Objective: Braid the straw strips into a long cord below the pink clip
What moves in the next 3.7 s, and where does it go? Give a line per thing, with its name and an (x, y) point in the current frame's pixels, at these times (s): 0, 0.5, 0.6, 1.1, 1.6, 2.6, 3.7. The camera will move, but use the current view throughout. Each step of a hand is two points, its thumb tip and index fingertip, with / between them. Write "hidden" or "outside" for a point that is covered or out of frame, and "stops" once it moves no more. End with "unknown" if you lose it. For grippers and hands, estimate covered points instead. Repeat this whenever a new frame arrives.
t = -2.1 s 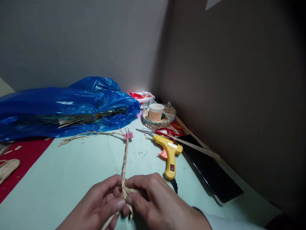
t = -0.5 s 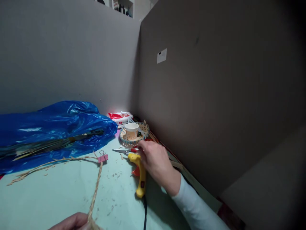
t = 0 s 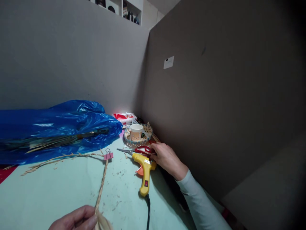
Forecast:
braided straw cord: hidden (101, 190) (101, 191) (101, 190) (102, 190) (101, 190) (96, 198)
flat straw strip: (152, 173) (119, 186) outside (115, 215) (113, 225) (114, 218) hidden
right hand: (153, 154)/(151, 154) (129, 180)/(125, 186) (114, 212)/(113, 217) (118, 218)/(119, 228) (116, 227)/outside (114, 219)/(109, 218) (104, 213)/(101, 214)

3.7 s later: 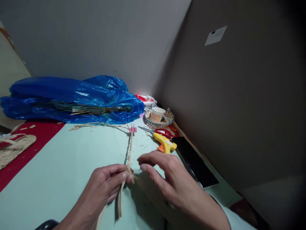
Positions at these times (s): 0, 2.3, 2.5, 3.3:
right hand: (141, 168)/(136, 168) (127, 172)/(131, 186) (128, 168)/(130, 183) (138, 188)/(141, 194)

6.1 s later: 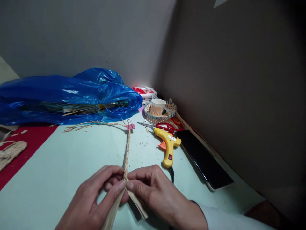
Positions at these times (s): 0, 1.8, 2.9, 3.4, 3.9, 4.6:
flat straw strip: hidden hidden (181, 118) (144, 164) (136, 187) (142, 192)
right hand: (125, 185)/(119, 203) (133, 195)/(134, 192) (195, 128)/(189, 127) (153, 169)/(153, 185) (142, 193)/(155, 219) (139, 221)/outside

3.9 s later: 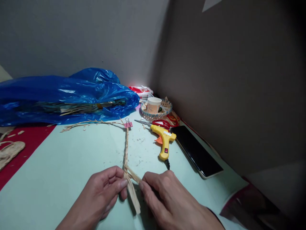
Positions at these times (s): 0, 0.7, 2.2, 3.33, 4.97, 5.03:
braided straw cord: (126, 153) (127, 155) (126, 157) (122, 159) (125, 158) (126, 158)
flat straw strip: (135, 177) (141, 182) hidden hidden hidden hidden
left hand: (133, 177)/(126, 185) (132, 178)/(128, 184) (131, 183)/(127, 191) (126, 179)/(125, 183) unknown
right hand: (141, 182)/(153, 204) (138, 207)/(144, 217) (136, 220)/(126, 213) (123, 181)/(131, 200) (123, 180)/(128, 199) (123, 180)/(125, 201)

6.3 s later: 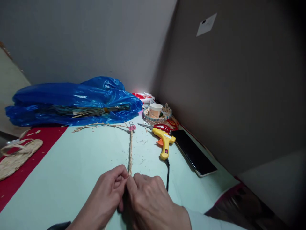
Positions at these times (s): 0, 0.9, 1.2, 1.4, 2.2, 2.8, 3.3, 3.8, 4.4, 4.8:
left hand: (132, 178)/(127, 187) (138, 176)/(132, 180) (138, 178)/(130, 182) (138, 179)/(131, 182) (137, 181)/(132, 183) (135, 181)/(133, 188) unknown
right hand: (133, 197)/(130, 192) (137, 177)/(136, 178) (131, 176)/(133, 184) (130, 177)/(132, 183) (129, 176)/(136, 183) (132, 177)/(135, 179) (135, 179)/(137, 180) (132, 177)/(138, 174) (137, 179)/(138, 186) (139, 179)/(141, 185)

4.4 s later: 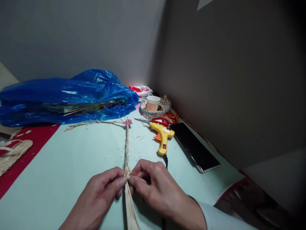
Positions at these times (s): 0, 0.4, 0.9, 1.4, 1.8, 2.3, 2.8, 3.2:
left hand: (130, 174)/(126, 191) (134, 178)/(126, 191) (132, 179)/(127, 191) (130, 183)/(132, 192) (131, 179)/(133, 192) (132, 178)/(129, 197) unknown
right hand: (131, 179)/(132, 186) (133, 178)/(135, 185) (135, 183)/(137, 190) (131, 188)/(133, 193) (130, 196)/(123, 189) (134, 194)/(132, 202) (120, 206)/(119, 195) (137, 184)/(134, 184)

